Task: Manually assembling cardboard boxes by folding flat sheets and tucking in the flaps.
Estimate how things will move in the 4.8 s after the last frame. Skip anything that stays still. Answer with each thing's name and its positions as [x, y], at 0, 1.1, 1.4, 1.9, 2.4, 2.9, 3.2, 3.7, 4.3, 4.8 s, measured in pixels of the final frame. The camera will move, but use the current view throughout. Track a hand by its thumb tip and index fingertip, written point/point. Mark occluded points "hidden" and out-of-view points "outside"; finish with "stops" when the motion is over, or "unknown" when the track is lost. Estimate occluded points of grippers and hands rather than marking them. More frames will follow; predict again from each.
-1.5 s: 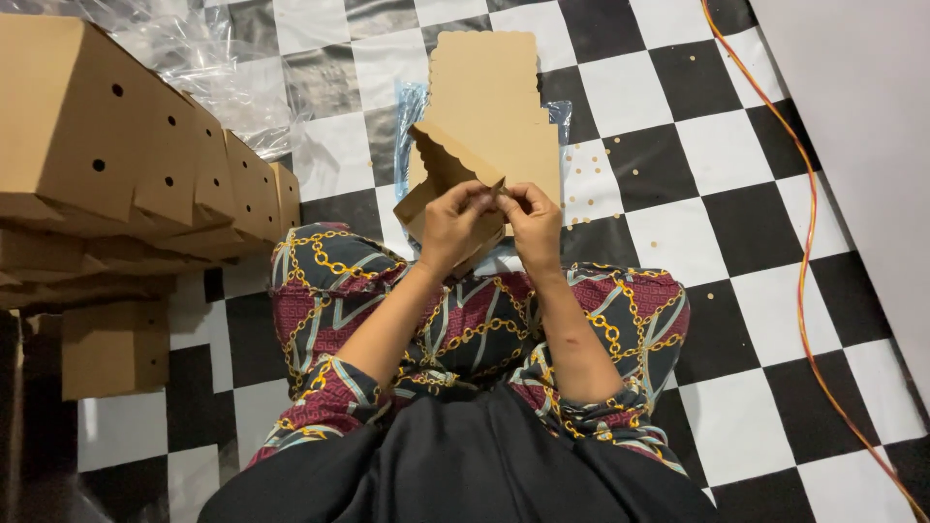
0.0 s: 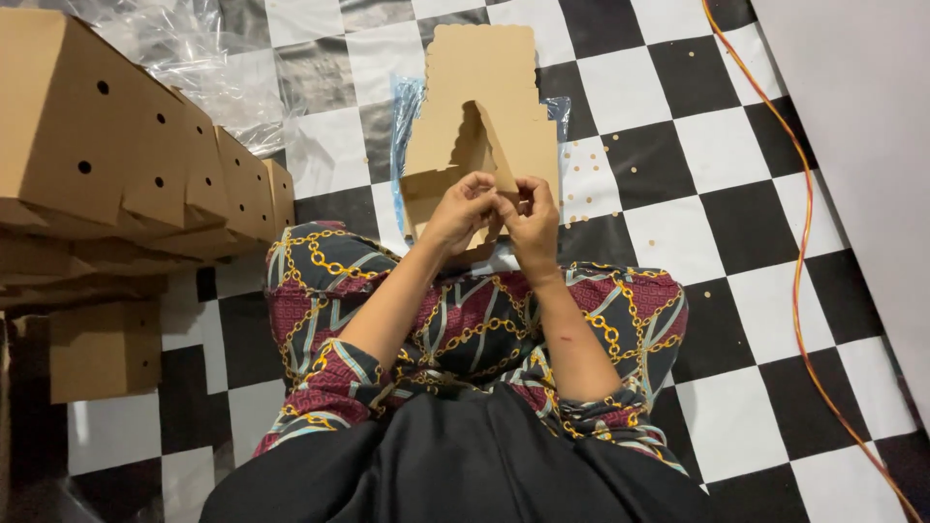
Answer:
brown cardboard box: [458, 182] [462, 233] [475, 236] [439, 167] [423, 171] [412, 190] [413, 193] [427, 186] [467, 155] [451, 147]
left hand: [501, 199]/[495, 185] [460, 176]/[469, 163] [499, 200]/[480, 207] [494, 209]/[484, 214] [474, 225]/[466, 224] [471, 233]/[473, 237] [477, 232]/[475, 235] [478, 230]/[480, 224] [493, 211]/[485, 190] [499, 197]/[495, 176]
right hand: [491, 197]/[513, 183] [496, 227]/[505, 199] [500, 208]/[506, 198] [506, 194]/[504, 196] [490, 224]/[503, 202] [480, 237]/[492, 208] [486, 232]/[494, 209] [487, 226]/[488, 213] [493, 218]/[498, 202] [495, 208]/[504, 204]

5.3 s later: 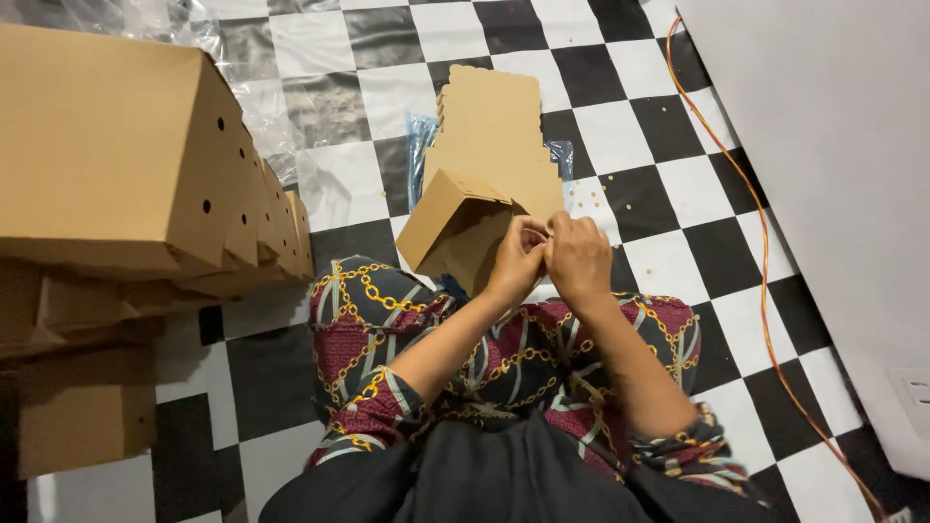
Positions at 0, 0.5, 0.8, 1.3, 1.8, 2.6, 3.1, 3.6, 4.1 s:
brown cardboard box: [462, 232] [471, 233] [497, 249] [540, 248] [553, 236] [539, 195] [495, 172] [515, 188] [516, 199]
left hand: [545, 247]/[543, 227] [551, 249]/[544, 222] [555, 253]/[559, 226] [522, 227]/[516, 197] [511, 210]/[505, 159] [530, 237]/[529, 233] [540, 236]/[532, 220] [532, 251]/[532, 236] [531, 256]/[541, 236]
right hand: [553, 240]/[556, 227] [548, 243]/[550, 225] [563, 254]/[561, 249] [593, 197]/[597, 187] [614, 180]/[620, 157] [621, 172]/[631, 159] [541, 230]/[549, 209] [622, 214]/[641, 195] [570, 237]/[591, 211]

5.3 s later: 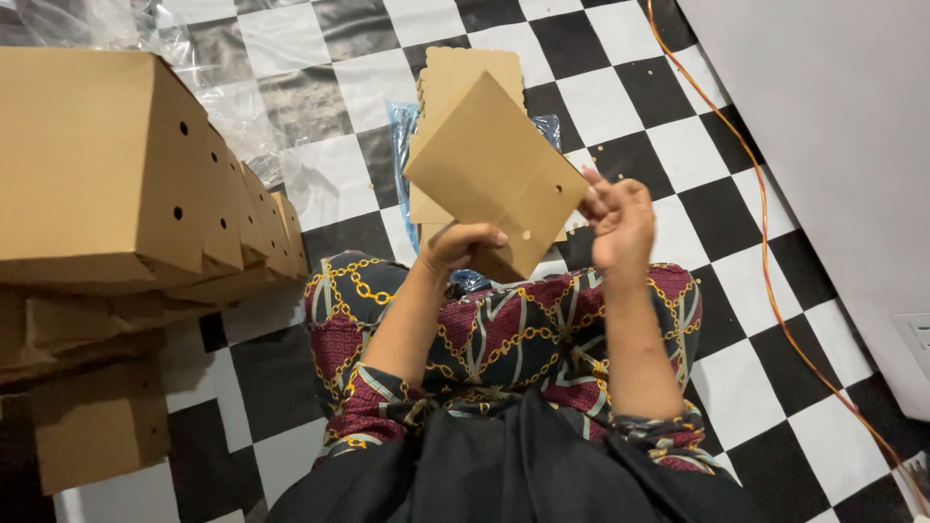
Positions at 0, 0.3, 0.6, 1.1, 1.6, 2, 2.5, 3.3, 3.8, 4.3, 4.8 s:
brown cardboard box: [494, 174] [535, 213] [540, 187] [510, 179] [501, 171] [502, 163] [539, 207] [129, 439] [53, 408] [117, 435] [117, 435]
flat scalloped cardboard box blank: [456, 78] [456, 78] [456, 78] [456, 78] [456, 78] [456, 78] [456, 78] [456, 78] [456, 78] [456, 78] [496, 150]
left hand: [501, 241]/[510, 217] [521, 267]/[534, 225] [515, 213]/[491, 185] [469, 189]/[455, 179] [465, 171]/[453, 165] [488, 150]/[445, 134] [477, 213]/[469, 157] [70, 503]/[109, 456] [21, 465]/[63, 434] [325, 332]/[315, 314] [437, 209]/[407, 181]
right hand: [609, 187]/[621, 193] [594, 202]/[586, 167] [571, 202]/[577, 184] [541, 194]/[554, 188] [534, 174]/[554, 148] [547, 165]/[551, 140] [601, 217]/[634, 167] [382, 350]/[357, 329] [477, 286]/[463, 275] [577, 212]/[575, 204] [545, 219]/[552, 212]

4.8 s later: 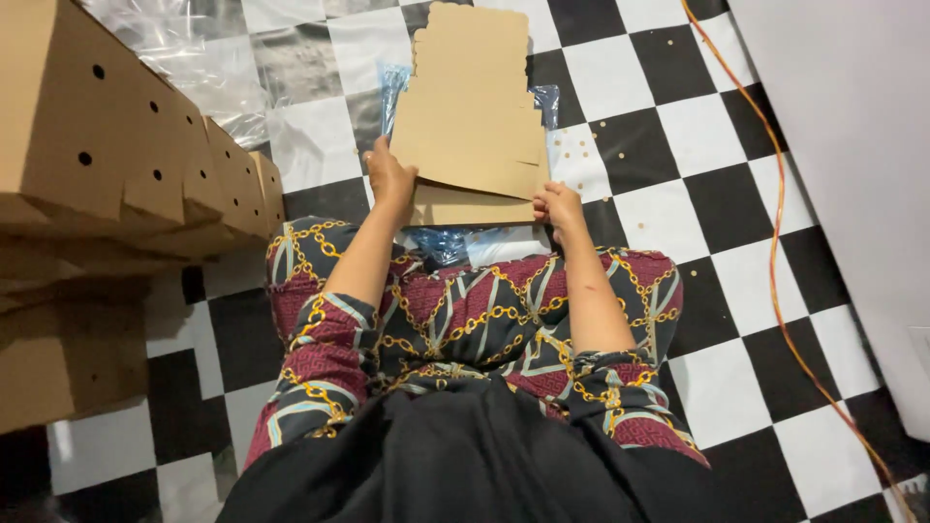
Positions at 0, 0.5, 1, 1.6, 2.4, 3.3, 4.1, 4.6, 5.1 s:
flat scalloped cardboard box blank: [471, 110] [474, 108] [477, 127] [482, 131] [484, 141] [485, 132] [492, 129] [501, 124] [499, 137]
left hand: [415, 173]/[385, 141] [416, 165]/[409, 148] [424, 184]/[423, 177] [486, 235]/[461, 179] [460, 231]/[476, 200] [464, 192]/[473, 170] [464, 182]/[471, 169] [449, 175]/[435, 157] [495, 224]/[466, 167]
right hand: [536, 192]/[546, 185] [533, 194]/[535, 189] [520, 197]/[535, 179] [494, 220]/[499, 187] [522, 223]/[502, 204] [541, 185]/[566, 158] [505, 174]/[517, 176] [517, 174]/[543, 158] [500, 185]/[513, 162]

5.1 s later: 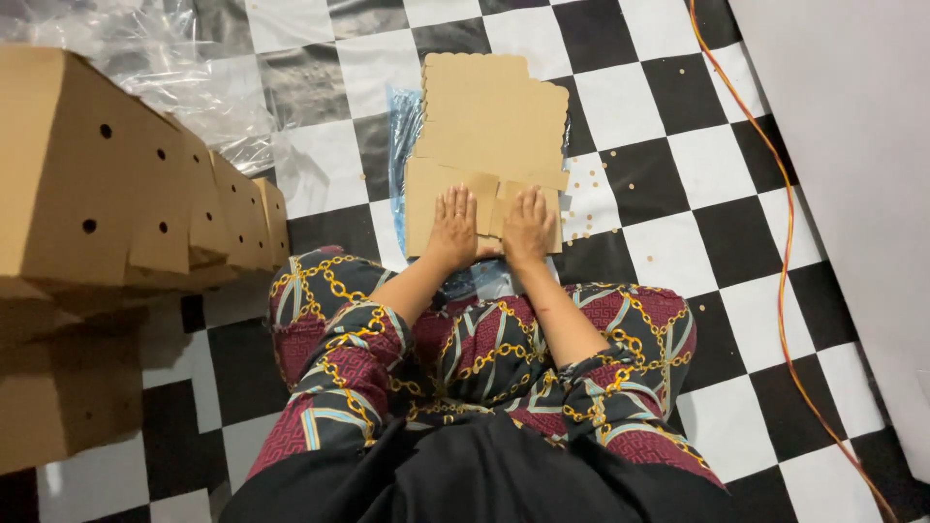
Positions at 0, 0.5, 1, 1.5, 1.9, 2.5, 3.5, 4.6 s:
flat scalloped cardboard box blank: [504, 163] [504, 163] [512, 157] [524, 128] [498, 206] [502, 188] [492, 197] [488, 197]
left hand: [500, 257]/[471, 197] [504, 251]/[493, 186] [472, 221]/[486, 203] [479, 158]/[496, 163] [472, 214]/[467, 204] [490, 201]/[496, 175] [483, 222]/[495, 202] [465, 209]/[454, 185]
right hand: [505, 214]/[519, 192] [485, 213]/[502, 182] [503, 247]/[506, 208] [562, 195]/[553, 189] [524, 209]/[527, 205] [519, 198]/[523, 176] [510, 237]/[523, 191] [511, 210]/[511, 213]

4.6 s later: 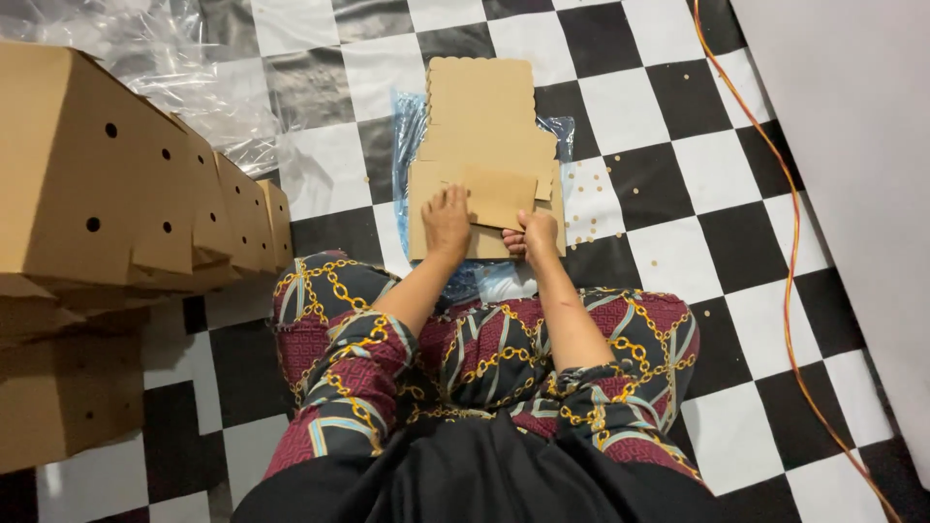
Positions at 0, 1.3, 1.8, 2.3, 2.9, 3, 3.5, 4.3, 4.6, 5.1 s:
flat scalloped cardboard box blank: [496, 199] [495, 189] [491, 197] [487, 203] [485, 203] [485, 202] [482, 196] [482, 192] [484, 194] [487, 221]
left hand: [472, 211]/[461, 187] [501, 221]/[505, 186] [544, 246]/[543, 237] [447, 210]/[427, 197] [447, 189]/[442, 180] [452, 193]/[442, 182] [452, 220]/[449, 182] [451, 189]/[460, 161] [451, 175]/[453, 154] [450, 191]/[456, 184]
right hand: [518, 212]/[517, 216] [538, 183]/[549, 186] [528, 194]/[547, 182] [531, 191]/[535, 172] [503, 194]/[516, 180] [503, 192]/[514, 183] [514, 212]/[506, 181] [506, 172]/[495, 153] [504, 164]/[501, 149] [516, 188]/[505, 175]

